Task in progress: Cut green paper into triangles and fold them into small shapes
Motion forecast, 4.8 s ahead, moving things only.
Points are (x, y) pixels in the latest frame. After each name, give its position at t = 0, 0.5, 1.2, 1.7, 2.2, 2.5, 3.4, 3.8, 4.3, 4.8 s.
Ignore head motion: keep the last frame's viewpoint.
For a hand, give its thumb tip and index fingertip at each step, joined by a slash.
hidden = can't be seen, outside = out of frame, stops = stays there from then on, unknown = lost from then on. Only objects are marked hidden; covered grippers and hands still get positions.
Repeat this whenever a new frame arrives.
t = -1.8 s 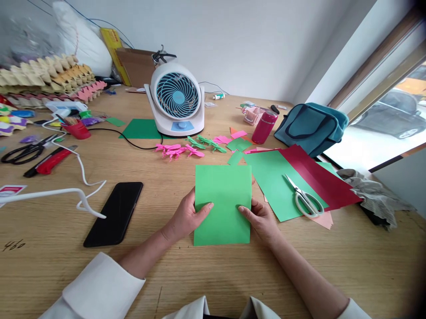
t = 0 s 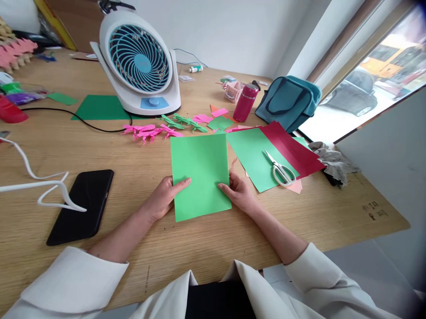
light green paper sheet: (201, 175) (188, 170) (178, 164) (168, 159) (166, 158) (167, 158) (166, 157) (163, 154) (164, 156) (169, 156)
white-handled scissors: (278, 168) (277, 167) (274, 156) (240, 193) (235, 193) (234, 193) (234, 191) (231, 195) (231, 194) (233, 191)
left hand: (195, 181)/(198, 178) (183, 171)/(183, 166) (165, 166)/(169, 161) (157, 163)/(163, 156) (155, 162)/(160, 155) (157, 163)/(161, 155) (156, 161)/(160, 154) (153, 160)/(157, 153) (154, 161)/(158, 154) (159, 163)/(163, 154)
right hand: (219, 185)/(216, 176) (276, 168)/(275, 164) (272, 163)/(268, 163) (259, 187)/(231, 212) (252, 189)/(230, 217) (250, 189)/(228, 216) (248, 194)/(225, 211) (244, 194)/(223, 216) (245, 194)/(225, 214) (245, 191)/(225, 212)

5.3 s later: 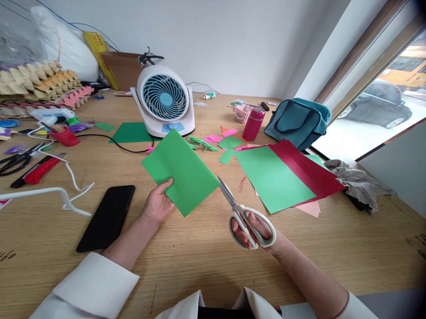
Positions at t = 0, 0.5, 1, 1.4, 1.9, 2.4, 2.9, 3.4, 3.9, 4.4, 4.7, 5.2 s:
light green paper sheet: (180, 173) (179, 171) (183, 175) (184, 174) (185, 176) (187, 177) (191, 181) (191, 180) (193, 182) stops
left hand: (174, 180)/(177, 172) (173, 180)/(175, 173) (177, 181)/(178, 175) (177, 182)/(180, 175) (180, 182)/(181, 176) (181, 183)/(183, 176) (185, 186)/(187, 177) (185, 185)/(187, 178) (187, 187)/(190, 179) stops

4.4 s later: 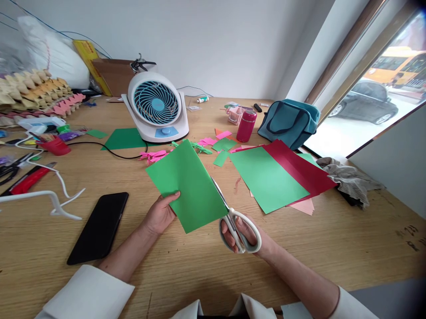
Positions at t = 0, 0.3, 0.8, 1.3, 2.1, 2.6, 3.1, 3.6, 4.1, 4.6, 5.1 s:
light green paper sheet: (186, 186) (188, 186) (187, 186) (185, 186) (198, 210) (203, 208) (208, 204) (196, 192) (181, 183) (176, 180) (176, 180)
white-handled scissors: (230, 216) (230, 215) (231, 214) (231, 213) (244, 193) (241, 194) (244, 192) (244, 196) (234, 223) (230, 222) (230, 222)
left hand: (182, 192)/(183, 183) (183, 193)/(184, 184) (183, 192)/(184, 184) (181, 191)/(182, 183) (192, 206)/(192, 198) (190, 199)/(179, 174) (192, 197)/(185, 175) (180, 190)/(179, 178) (164, 185)/(162, 172) (158, 183)/(156, 169) (159, 183)/(156, 169)
right hand: (236, 218)/(223, 234) (237, 218)/(223, 232) (236, 215)/(225, 230) (237, 216)/(224, 229) (239, 200)/(232, 200) (229, 210)/(234, 203) (231, 207)/(238, 201) (235, 209)/(232, 204) (245, 221)/(228, 247) (239, 221)/(226, 246) (239, 220)/(226, 244)

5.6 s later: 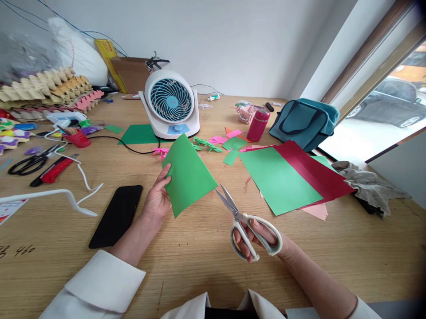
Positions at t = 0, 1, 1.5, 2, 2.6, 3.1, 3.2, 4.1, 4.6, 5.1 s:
light green paper sheet: (187, 176) (187, 176) (188, 177) (191, 176) (191, 175) (191, 176) (191, 176) (195, 178) (199, 181) (199, 180)
left hand: (171, 177)/(168, 164) (171, 177)/(168, 164) (173, 178)/(170, 165) (175, 179)/(174, 167) (175, 178)/(173, 166) (175, 179)/(173, 166) (175, 179)/(173, 166) (180, 181)/(178, 169) stops
right hand: (251, 218)/(237, 243) (252, 219)/(237, 244) (252, 218)/(237, 241) (250, 216)/(236, 237) (247, 217)/(237, 234) stops

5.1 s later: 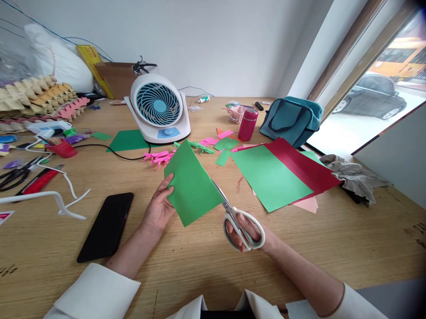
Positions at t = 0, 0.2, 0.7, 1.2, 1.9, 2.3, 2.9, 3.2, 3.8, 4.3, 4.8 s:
light green paper sheet: (191, 183) (192, 184) (196, 187) (199, 188) (201, 190) (199, 193) (194, 188) (196, 185) (196, 188) stops
left hand: (174, 187)/(171, 174) (175, 188)/(172, 175) (179, 189)/(177, 178) (184, 191)/(180, 180) (185, 192)/(183, 181) (185, 191)/(182, 178) (178, 187)/(174, 177) (179, 189)/(173, 173) (179, 188)/(176, 175) stops

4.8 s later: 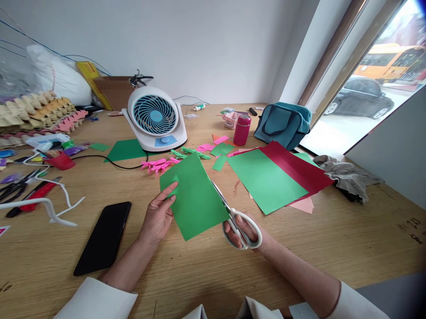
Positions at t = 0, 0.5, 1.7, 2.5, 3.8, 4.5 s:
light green paper sheet: (194, 195) (198, 206) (191, 207) (193, 208) (193, 200) (193, 201)
left hand: (177, 197)/(175, 184) (185, 198)/(184, 188) (179, 196)/(181, 196) (188, 202)/(189, 199) (189, 198)/(187, 193) (190, 199)/(188, 193)
right hand: (235, 216)/(227, 233) (236, 208)/(225, 228) (233, 208)/(225, 230) (233, 205)/(226, 227) (236, 208)/(225, 229) (235, 209)/(224, 229)

